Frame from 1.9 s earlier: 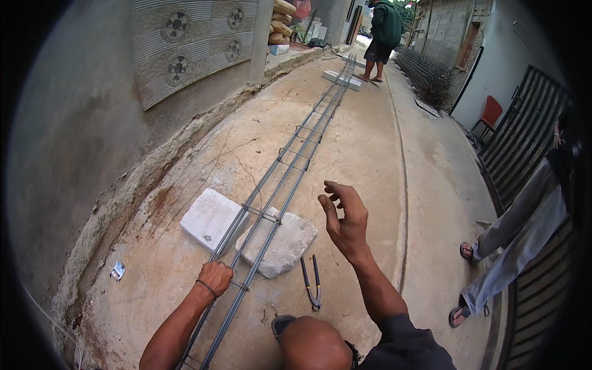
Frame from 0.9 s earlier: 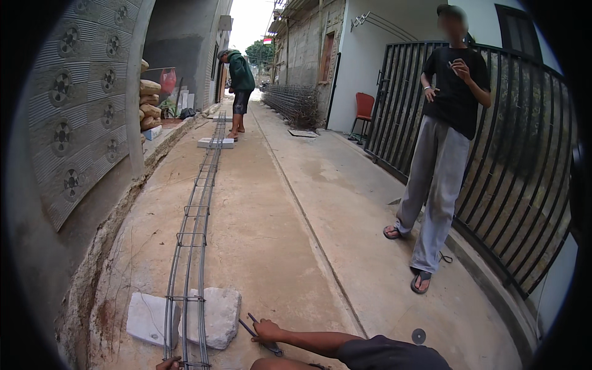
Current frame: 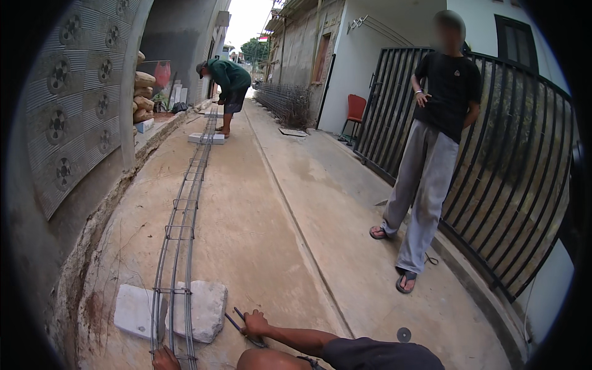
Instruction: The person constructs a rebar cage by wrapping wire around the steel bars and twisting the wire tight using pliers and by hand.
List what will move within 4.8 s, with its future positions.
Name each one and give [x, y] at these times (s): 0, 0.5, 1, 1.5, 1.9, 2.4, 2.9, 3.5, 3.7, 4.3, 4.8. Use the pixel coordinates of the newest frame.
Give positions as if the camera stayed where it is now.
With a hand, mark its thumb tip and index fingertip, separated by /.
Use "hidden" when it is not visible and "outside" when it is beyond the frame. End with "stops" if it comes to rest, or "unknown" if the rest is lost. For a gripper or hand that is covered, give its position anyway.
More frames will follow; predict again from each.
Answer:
blue-handled pliers: [248, 330] [246, 328] [249, 327] [246, 328] [224, 321] [189, 322] [168, 317] [154, 334] [150, 333] [145, 334] [131, 352]
length of thin tie wire: hidden hidden hidden hidden hidden hidden hidden [119, 289] [119, 289] [119, 289] [96, 326]
left hand: [170, 349]/[166, 351] [164, 345]/[162, 343] [168, 350]/[164, 348] [169, 352]/[164, 350] [170, 354]/[164, 350] [173, 365]/[143, 350] outside/[156, 365] [173, 366]/[160, 362] [173, 366]/[160, 362] [173, 366]/[160, 361] [177, 360]/[152, 351]
right hand: [241, 330]/[247, 317] [241, 331]/[242, 323] [241, 330]/[242, 319] [240, 330]/[244, 321] [217, 318]/[207, 313] [183, 314]/[177, 307] [178, 318]/[159, 299] [169, 318]/[153, 298] [166, 319]/[150, 299] [153, 313]/[146, 303] [130, 333]/[144, 337]

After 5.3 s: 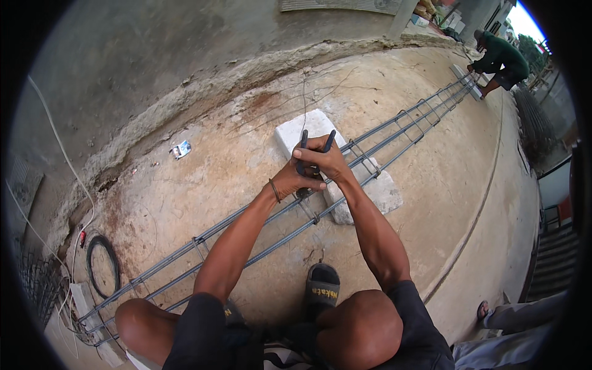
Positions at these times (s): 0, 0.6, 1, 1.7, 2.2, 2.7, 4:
blue-handled pliers: [311, 166] [319, 148] [318, 161] [310, 164] [320, 164] [319, 164] [346, 184]
length of thin tie wire: [304, 97] [303, 91] [313, 86] [293, 79] [224, 78] [369, 35] hidden
left hand: [324, 183]/[323, 168] [322, 167]/[319, 156] [288, 208]/[281, 173] [281, 207]/[275, 193] [298, 192]/[292, 164] [332, 163]/[333, 159] [357, 190]/[350, 174]
right hand: [297, 153]/[304, 161] [282, 138]/[335, 120] [319, 127]/[320, 126] [306, 135]/[308, 131] [308, 134]/[313, 137] [319, 130]/[315, 131] [371, 194]/[370, 190]

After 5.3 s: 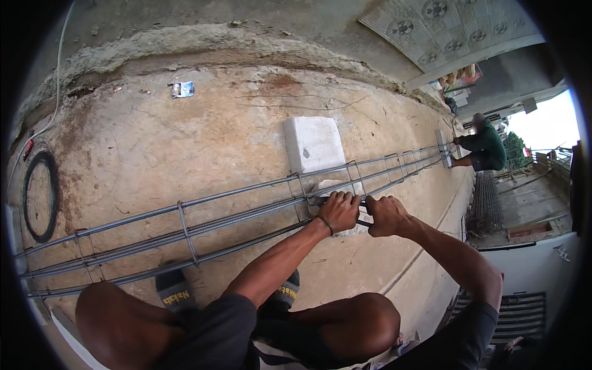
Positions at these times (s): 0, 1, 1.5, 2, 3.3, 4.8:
blue-handled pliers: [356, 207] [353, 215] [348, 213] [351, 213] [346, 225] [328, 277]
length of thin tie wire: hidden [442, 251] [434, 267] hidden [363, 212] [407, 224]
left hand: [354, 210]/[352, 203] [343, 216]/[349, 211] [346, 221]/[354, 199] [350, 222]/[350, 204] [350, 293]/[341, 288] [356, 247]/[359, 239]
right hand: [375, 225]/[373, 209] [360, 238]/[368, 215] [367, 225]/[369, 221] [370, 219]/[372, 220] [366, 211]/[366, 209] [369, 204]/[366, 203]

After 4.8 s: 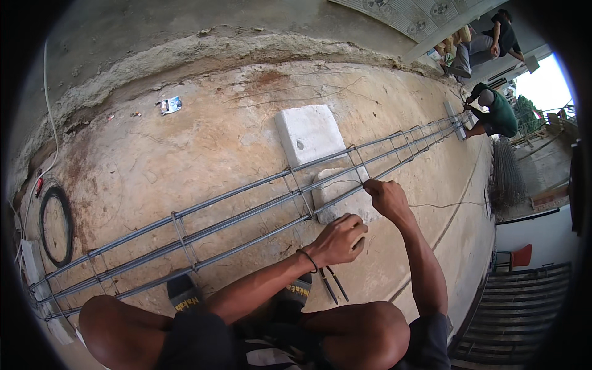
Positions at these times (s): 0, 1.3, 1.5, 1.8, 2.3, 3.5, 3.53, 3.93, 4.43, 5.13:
blue-handled pliers: [329, 277] [329, 277] [329, 277] [329, 277] [329, 277] [327, 254] [337, 252] [418, 245] [401, 243] [401, 243]
length of thin tie wire: [416, 205] [433, 240] [448, 227] [447, 239] [389, 269] [413, 271] [416, 269] [448, 262] [457, 272] [434, 208]
left hand: [360, 238]/[361, 228] [343, 171]/[345, 165] [343, 180]/[341, 177] [327, 198]/[323, 195] [349, 197]/[350, 200] [360, 255]/[363, 251] [369, 252]/[373, 249] [465, 245]/[459, 247] [472, 235]/[469, 248] [426, 165]/[431, 173]
right hand: [371, 189]/[368, 188] [398, 199]/[394, 193] [407, 203]/[401, 191] [405, 230]/[396, 221] [389, 278]/[378, 281] [416, 256]/[410, 251] [419, 256]/[413, 251] [447, 262]/[443, 256] [458, 260]/[454, 257] [430, 190]/[427, 190]

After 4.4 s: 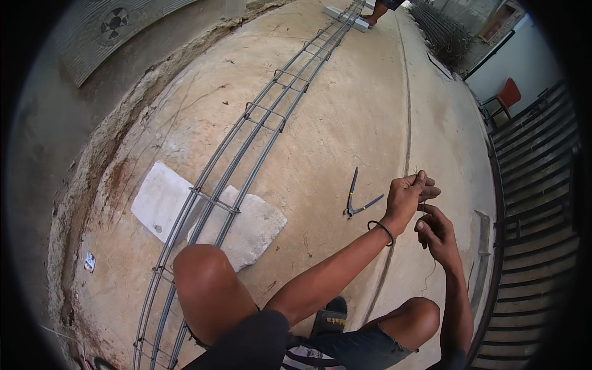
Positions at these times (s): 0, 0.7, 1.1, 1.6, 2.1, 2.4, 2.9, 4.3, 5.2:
length of thin tie wire: [428, 236] [334, 175] [305, 148] [323, 138] [344, 142] [351, 153] [343, 140] [330, 149] [348, 161]
left hand: [423, 169]/[432, 184] [289, 124]/[305, 126] [281, 126]/[286, 134] [266, 126]/[260, 130] [282, 117]/[280, 128] [277, 122]/[275, 131] [245, 109]/[242, 123] [282, 124]/[272, 123] [276, 120]/[279, 113]
right hand: [422, 216]/[416, 212] [315, 152]/[314, 151] [302, 146]/[300, 143] [316, 134]/[313, 136] [314, 139]/[311, 138] [312, 138]/[309, 137] [282, 129]/[286, 123] [301, 144]/[295, 143] [281, 130]/[278, 131]

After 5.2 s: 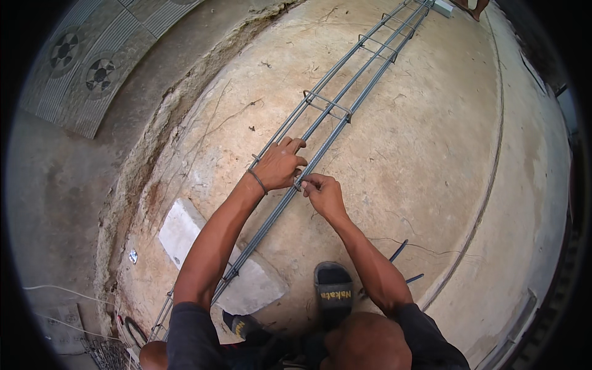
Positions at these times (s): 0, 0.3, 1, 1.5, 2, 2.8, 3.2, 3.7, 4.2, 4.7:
length of thin tie wire: [384, 239] [337, 230] [372, 229] [375, 229] [387, 223] [372, 186] [368, 171] [369, 173] [366, 179] [382, 198]
left hand: [298, 172]/[304, 162] [296, 178]/[295, 174] [286, 165]/[287, 164] [284, 171]/[280, 176] [288, 208]/[285, 207] [283, 196]/[283, 189] [284, 187]/[294, 187] [290, 195]/[293, 195] [286, 184]/[283, 187] [297, 191]/[296, 197]
right hand: [305, 184]/[303, 183] [305, 182]/[301, 184] [307, 185]/[307, 184] [306, 189]/[305, 189] [305, 182]/[307, 185] [302, 192]/[306, 191] [303, 191]/[309, 189] [307, 193]/[309, 193] [305, 195]/[307, 194] [305, 185]/[306, 186]

